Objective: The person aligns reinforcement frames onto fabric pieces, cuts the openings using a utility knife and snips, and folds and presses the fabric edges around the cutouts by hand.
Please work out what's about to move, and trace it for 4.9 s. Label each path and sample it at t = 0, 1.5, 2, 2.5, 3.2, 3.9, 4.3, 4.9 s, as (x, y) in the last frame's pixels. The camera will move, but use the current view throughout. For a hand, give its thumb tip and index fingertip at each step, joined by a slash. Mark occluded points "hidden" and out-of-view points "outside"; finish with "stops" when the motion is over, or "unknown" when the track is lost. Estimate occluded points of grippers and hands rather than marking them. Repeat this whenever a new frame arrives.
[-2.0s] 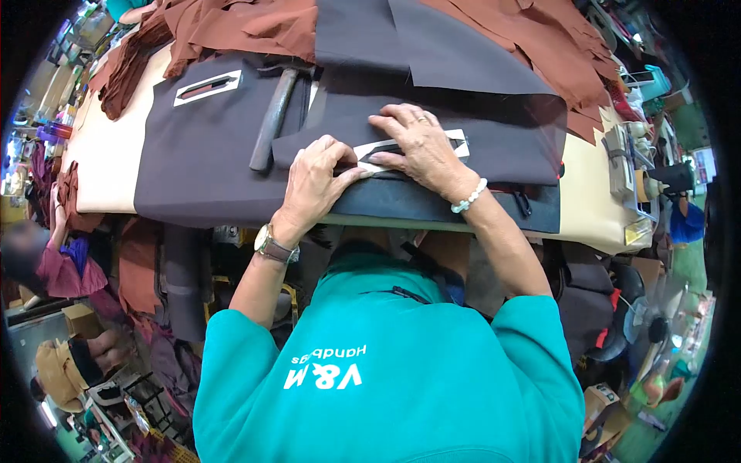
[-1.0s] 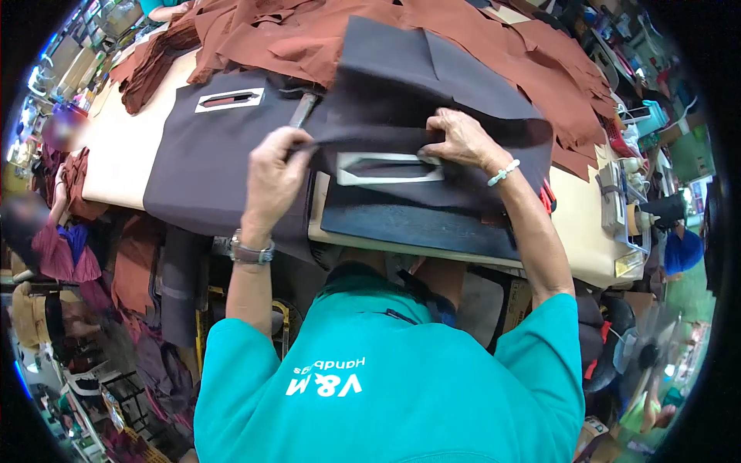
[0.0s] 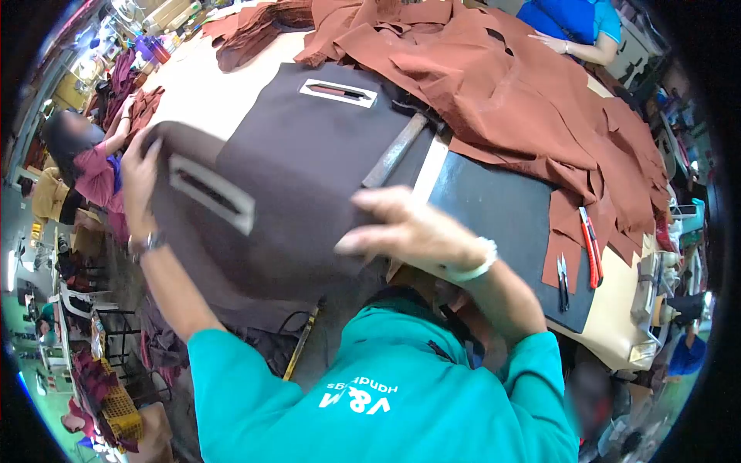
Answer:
dark grey fabric panel with white slot frame: (255, 231) (340, 138) (343, 140) (345, 142) (442, 185) stops
hammer: (399, 145) hidden (435, 118) (425, 110) (405, 141) stops
left hand: (155, 140)/(155, 123) (355, 95)/(337, 76) (365, 101)/(340, 79) (369, 106)/(339, 79) (361, 101)/(345, 77) (514, 214)/(522, 170) (568, 274)/(591, 241) (497, 461)/outside
right hand: (342, 245)/(341, 237) (437, 103)/(443, 77) (453, 105)/(451, 65) (448, 91)/(461, 49) (456, 132)/(476, 97) (511, 461)/outside outside/(492, 460) outside/(481, 461)

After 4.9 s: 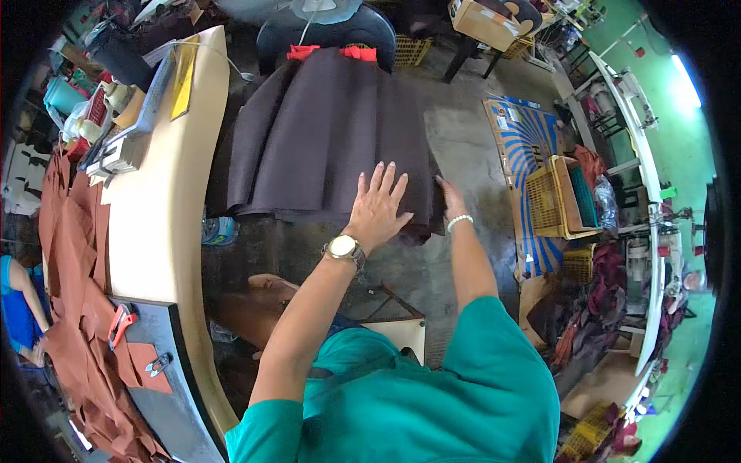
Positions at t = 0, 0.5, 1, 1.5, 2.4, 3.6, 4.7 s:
dark grey fabric panel with white slot frame: hidden (440, 148) (424, 145) (420, 141) (497, 104) (193, 325) outside
left hand: (409, 215)/(402, 174) (433, 198)/(418, 157) (400, 171)/(388, 153) (411, 161)/(372, 150) (381, 162)/(378, 127) (183, 356)/(187, 327) outside/(150, 462)
right hand: (436, 177)/(432, 180) (453, 153)/(453, 152) (443, 154)/(441, 124) (442, 137)/(429, 103) (587, 110)/(595, 79) (209, 272)/(135, 142) (136, 457)/outside

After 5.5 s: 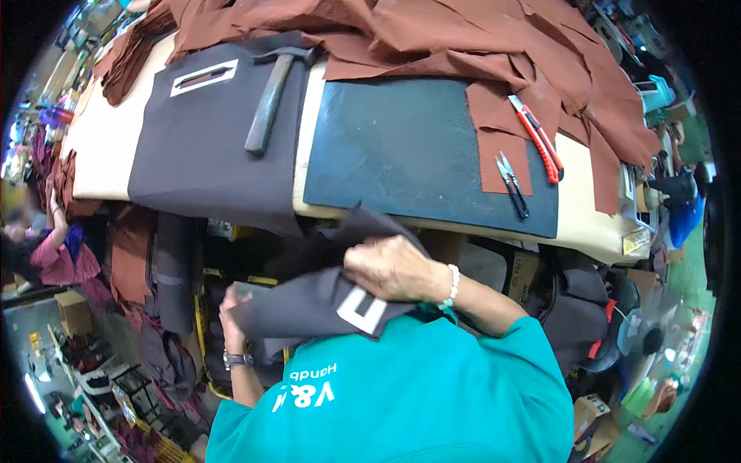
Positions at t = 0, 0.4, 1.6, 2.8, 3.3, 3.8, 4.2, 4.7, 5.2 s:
dark grey fabric panel with white slot frame: (330, 278) (298, 211) (372, 165) (382, 168) (382, 151) (356, 159) (357, 160) (360, 156) (365, 151)
black thread snips: (512, 185) (512, 185) (512, 185) (396, 202) (519, 188) stops
red utility knife: (537, 138) (537, 138) (537, 138) (537, 138) (537, 138) (543, 131) (423, 136) (417, 133) (408, 109)
left hand: (247, 289)/(240, 282) (181, 261)/(232, 215) (251, 32)/(247, 25) (490, 231)/(508, 197) (468, 209)/(468, 162) (413, 164)/(375, 110) (413, 160)/(374, 105) stops
right hand: (352, 274)/(362, 267) (367, 174)/(372, 167) (494, 203)/(498, 188) (438, 221)/(445, 205) (537, 201)/(542, 190) (543, 150)/(552, 136) (440, 161)/(431, 121) (438, 159)/(428, 122) (423, 118)/(420, 110)

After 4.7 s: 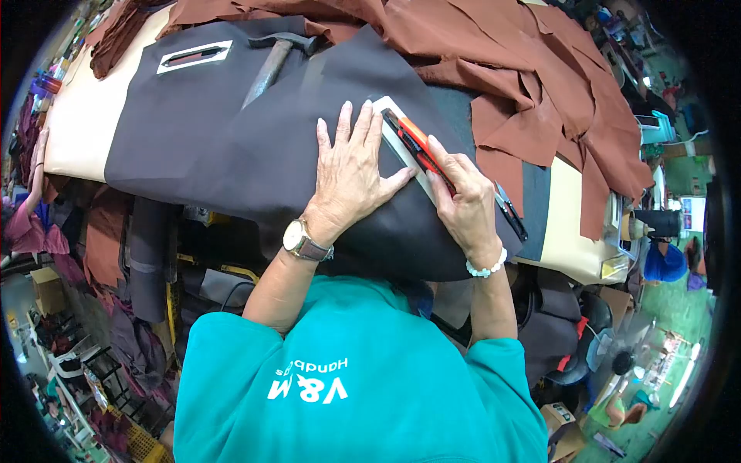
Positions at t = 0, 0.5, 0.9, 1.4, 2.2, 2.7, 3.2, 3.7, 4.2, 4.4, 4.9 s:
dark grey fabric panel with white slot frame: (353, 162) (359, 157) (355, 157) (358, 157) (374, 175) (371, 173) (371, 163) (381, 147) (383, 149) (388, 151) (393, 163)
black thread snips: (511, 213) (511, 213) (511, 213) (511, 213) (511, 213) (497, 175) (429, 183) (437, 187) (437, 188) (440, 190) (439, 203)
red utility knife: (417, 145) (412, 120) (426, 139) (461, 197) (541, 160) (543, 169) stops
left hand: (408, 171)/(373, 110) (409, 172)/(376, 108) (410, 172)/(379, 111) (409, 173)/(377, 111) (260, 123)/(246, 104) (315, 127)/(313, 137) (366, 122)/(352, 125) (398, 125)/(395, 117) (409, 132)/(410, 125) (416, 139)/(419, 134) (414, 144)/(414, 137)
right hand: (436, 175)/(431, 136) (429, 133)/(426, 123) (448, 160)/(439, 141) (498, 229)/(479, 192) (544, 181)/(553, 177) (498, 163)/(491, 150) (434, 165)/(422, 158) (450, 169)/(431, 165) (447, 170)/(444, 177) (450, 170)/(448, 179) (449, 197)/(445, 202)

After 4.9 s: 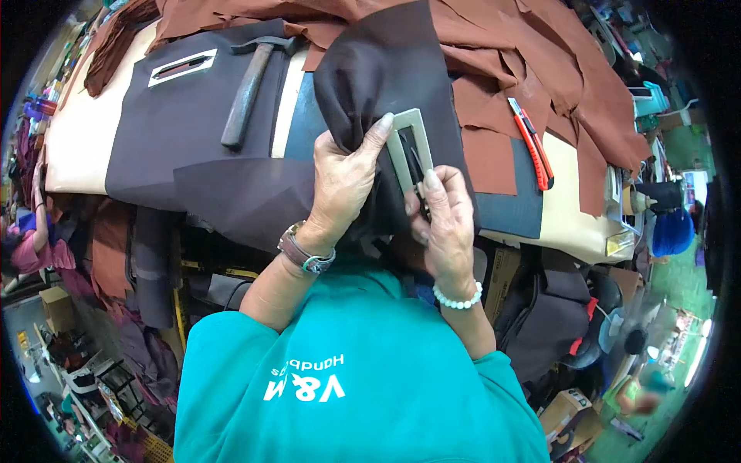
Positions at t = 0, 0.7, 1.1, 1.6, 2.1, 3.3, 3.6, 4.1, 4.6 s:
dark grey fabric panel with white slot frame: (370, 145) (385, 158) (393, 158) (409, 158) (430, 165) (244, 128) (99, 163) (347, 143) (347, 155)
black thread snips: (419, 179) (437, 194) (440, 190) (476, 206) (480, 189) (518, 194) (496, 167) (451, 199) (454, 199)
left hand: (389, 124)/(389, 118) (415, 146)/(422, 146) (421, 142)/(428, 143) (426, 128)/(431, 126) (453, 157)/(457, 154) (195, 46)/(210, 36) unknown
right hand: (429, 173)/(427, 179) (452, 181)/(450, 185) (456, 179)/(454, 182) (464, 199)/(480, 179) (469, 178)/(477, 171) (490, 171)/(497, 155) (504, 172)/(492, 160) (466, 180)/(453, 172) (469, 179)/(461, 177)

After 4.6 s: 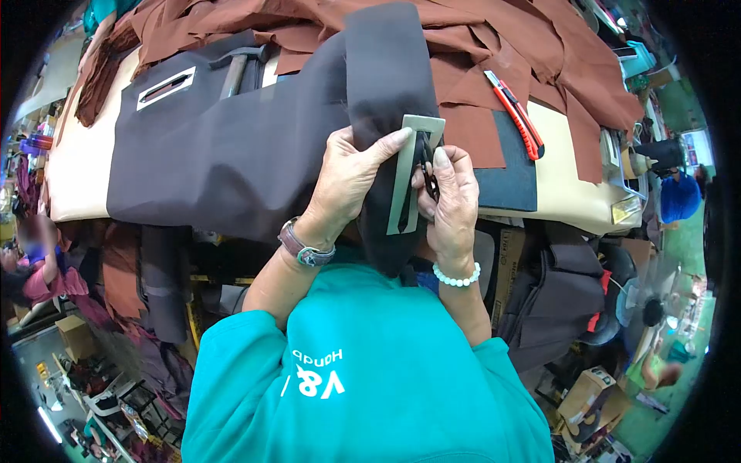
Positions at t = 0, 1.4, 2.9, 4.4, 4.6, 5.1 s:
dark grey fabric panel with white slot frame: (313, 145) (330, 146) (325, 141) (342, 169) (335, 171) (337, 177)
black thread snips: (428, 174) (424, 175) (493, 152) stops
left hand: (405, 131)/(412, 134) (409, 137)/(410, 130) (384, 89)/(394, 87) (376, 153)/(385, 147) (378, 155)/(383, 147) (332, 143)/(327, 124)
right hand: (441, 152)/(436, 152) (437, 166)/(438, 168) (412, 126)/(422, 101) (438, 161)/(443, 137) (407, 152)/(419, 114) (363, 138)/(379, 91)

